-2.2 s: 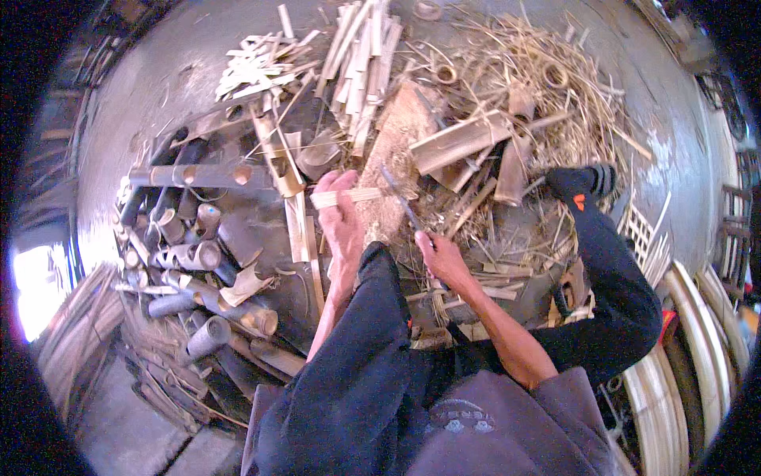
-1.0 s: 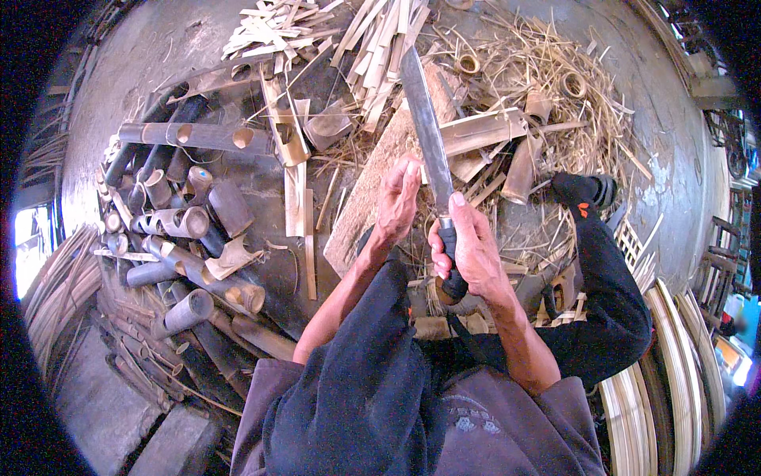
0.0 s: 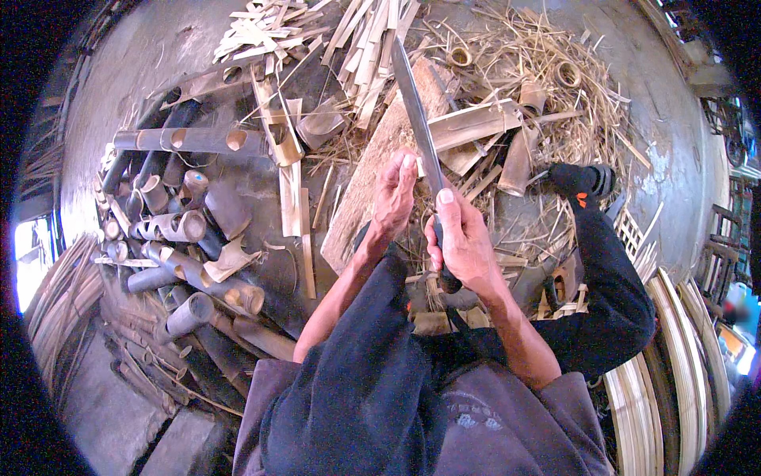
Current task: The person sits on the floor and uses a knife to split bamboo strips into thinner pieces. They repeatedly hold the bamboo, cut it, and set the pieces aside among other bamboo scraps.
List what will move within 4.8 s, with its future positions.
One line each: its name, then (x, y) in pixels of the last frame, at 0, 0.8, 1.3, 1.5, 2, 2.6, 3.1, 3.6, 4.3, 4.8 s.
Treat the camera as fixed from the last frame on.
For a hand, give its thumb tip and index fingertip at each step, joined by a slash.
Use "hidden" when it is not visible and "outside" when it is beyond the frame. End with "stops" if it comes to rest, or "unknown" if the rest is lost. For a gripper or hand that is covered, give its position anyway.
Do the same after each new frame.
long knife with black handle: (427, 155) (416, 145) (411, 140) (411, 155) (400, 154) (422, 150) (418, 151) (451, 153) (416, 190) (422, 188)
short pale bamboo strip: (419, 168) (414, 166) (411, 163) (411, 175) (398, 173) (427, 158) (422, 157) (426, 158) (422, 120) (420, 95)
left hand: (411, 158)/(422, 170) (408, 150)/(421, 159) (402, 154)/(416, 165) (401, 156)/(415, 164) (396, 165)/(399, 165) (412, 156)/(403, 174) (410, 160)/(402, 171) (398, 161)/(399, 173) (430, 110)/(422, 104) (431, 99)/(422, 114)
right hand: (443, 193)/(428, 181) (432, 190)/(425, 162) (431, 196)/(423, 165) (429, 201)/(421, 173) (417, 192)/(417, 170) (419, 207)/(427, 161) (425, 196)/(427, 159) (445, 188)/(443, 161) (410, 213)/(405, 194) (422, 208)/(425, 200)

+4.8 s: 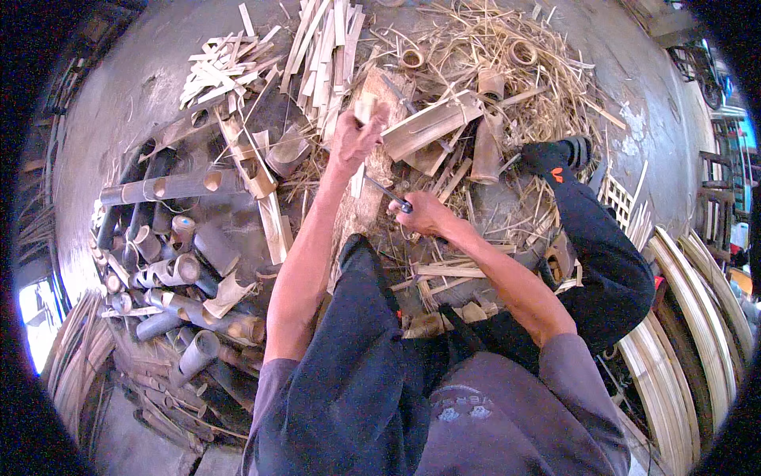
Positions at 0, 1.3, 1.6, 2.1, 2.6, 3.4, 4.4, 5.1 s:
long knife with black handle: (392, 198) (379, 230) (402, 216) (391, 213) (372, 215) (390, 214) (394, 207) (382, 212)
short pale bamboo strip: (366, 109) (288, 191) (277, 198) (319, 197) (317, 208) (166, 140) hidden hidden
second pale bamboo strip: hidden (298, 210) (314, 215) (304, 220) (304, 220) (304, 220) (318, 188) (325, 202)
left hand: (377, 111)/(373, 127) (258, 197)/(261, 186) (248, 199)/(254, 200) (285, 209)/(283, 204) (300, 216)/(304, 205) (183, 147)/(196, 135) (290, 186)/(293, 176) (309, 202)/(321, 195)
right hand: (395, 217)/(398, 208) (404, 261)/(410, 254) (411, 238)/(415, 236) (401, 236)/(404, 239) (383, 238)/(388, 243) (405, 229)/(401, 237) (405, 232)/(404, 235) (389, 231)/(394, 237)

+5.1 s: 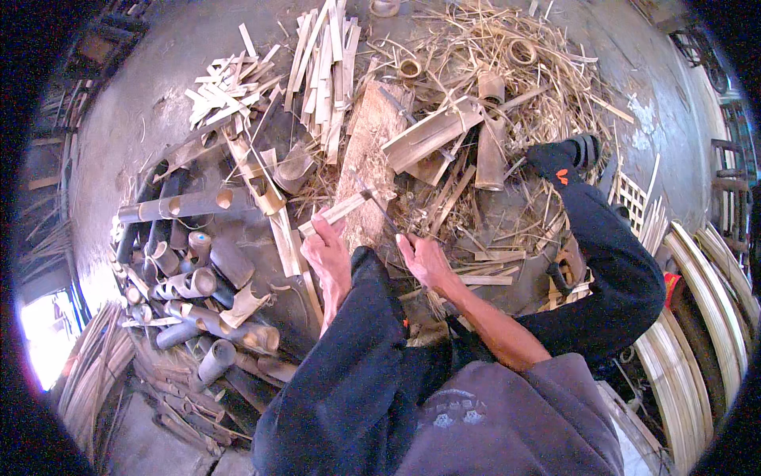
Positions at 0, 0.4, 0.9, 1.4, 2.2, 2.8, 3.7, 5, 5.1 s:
long knife with black handle: (390, 221) (400, 215) (386, 206) (467, 125) (383, 193) (466, 156) (405, 259) (356, 182) (357, 186)
second pale bamboo strip: (335, 213) (345, 206) (334, 172) (369, 214) (362, 194) (254, 156) hidden hidden hidden
wide curved bamboo section: (433, 133) (433, 133) (433, 133) (433, 133) (433, 133) (433, 133) (436, 125) (358, 191) (360, 192)
left hand: (315, 216)/(328, 208) (329, 210)/(331, 202) (342, 205)/(345, 197) (354, 272)/(361, 254) (350, 238)/(350, 241) (250, 167)/(260, 169) (414, 156)/(414, 140) (361, 199)/(352, 186) (360, 202)/(352, 190)
right hand: (397, 241)/(403, 246) (409, 239)/(415, 242) (407, 238)/(411, 226) (457, 152)/(465, 153) (429, 214)/(436, 205) (480, 198)/(487, 201) (407, 272)/(415, 270) (378, 217)/(370, 212) (378, 216)/(370, 213)

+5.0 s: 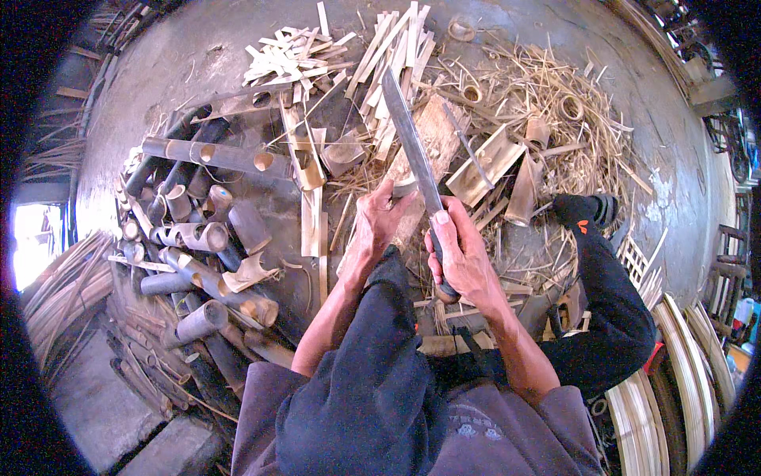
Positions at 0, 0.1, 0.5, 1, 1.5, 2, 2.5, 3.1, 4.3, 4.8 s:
long knife with black handle: (424, 178) (423, 183) (422, 185) (436, 147) (457, 166) (415, 190) (470, 143) (411, 165) (403, 203) (447, 170)
wide curved bamboo section: (407, 190) (407, 192) (407, 197) (423, 180) (457, 153) (489, 166) stops
bamboo strip with gray skin: hidden hidden hidden hidden (413, 157) (389, 186) (394, 207) (403, 242) (403, 215) (402, 209)
left hand: (410, 199)/(404, 184) (406, 201)/(402, 188) (413, 199)/(402, 191) (425, 181)/(410, 172) (406, 180)/(401, 178) (391, 218)/(393, 210) (383, 257)/(390, 241) (390, 244)/(398, 251) (394, 218)/(405, 238) (406, 217)/(405, 205)
right hand: (440, 215)/(427, 210) (438, 215)/(425, 211) (432, 221)/(429, 224) (448, 210)/(449, 200) (461, 198)/(472, 203) (449, 227)/(456, 212) (489, 186)/(497, 186) (448, 196)/(455, 176) (445, 229)/(452, 217) (475, 208)/(481, 206)

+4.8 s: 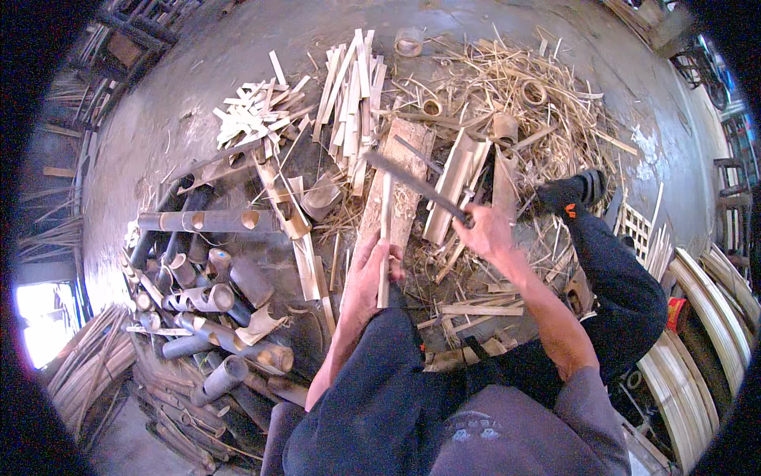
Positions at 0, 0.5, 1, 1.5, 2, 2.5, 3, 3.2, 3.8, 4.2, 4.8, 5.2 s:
long knife with black handle: (423, 190) (417, 183) (410, 186) (396, 180) (372, 236) (371, 250) (490, 179) (456, 200) (408, 220) stops
bamboo strip with gray skin: (385, 239) (392, 237) (380, 227) (368, 262) (374, 206) (390, 214) (350, 234) (356, 218) (367, 221) (397, 226) stops
left hand: (390, 246)/(389, 234) (399, 274)/(401, 261) (389, 268)/(394, 253) (398, 260)/(380, 226) (385, 244)/(383, 248) (399, 257)/(398, 250) (372, 255)/(355, 219) (343, 198)/(341, 185) (379, 218)/(373, 206) (404, 232)/(399, 222) stops
right hand: (458, 221)/(464, 217) (446, 208)/(458, 208) (449, 209)/(459, 203) (422, 218)/(431, 212) (423, 247)/(429, 234) (424, 247)/(429, 238) (487, 200)/(496, 204) (463, 234)/(471, 237) (419, 258)/(415, 223) (426, 239)/(419, 266) (421, 239)/(417, 272) (418, 243)/(403, 240)

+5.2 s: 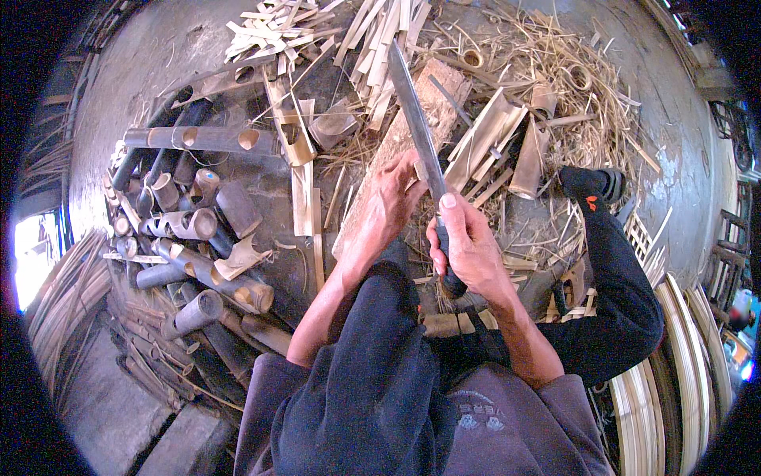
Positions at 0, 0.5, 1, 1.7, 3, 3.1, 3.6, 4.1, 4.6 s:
long knife with black handle: (430, 167) (425, 157) (391, 166) (412, 197) (431, 191) (437, 191) (442, 159) stops
bamboo strip with gray skin: (421, 171) (426, 171) (398, 196) (376, 177) (376, 161) (382, 163) (424, 169) (428, 169) (430, 167)
left hand: (427, 181)/(425, 164) (431, 180)/(427, 161) (366, 177)/(377, 190) (340, 176)/(352, 192) (379, 158)/(373, 136) (391, 158)/(388, 142) (431, 177)/(426, 167) (433, 180)/(435, 160) (436, 178)/(435, 157)
right hand: (444, 197)/(424, 189) (437, 207)/(433, 175) (416, 215)/(421, 197) (422, 219)/(419, 230) (441, 221)/(436, 221) (444, 214)/(437, 205) (464, 188)/(448, 222) (462, 191)/(448, 221) (463, 188)/(446, 230)

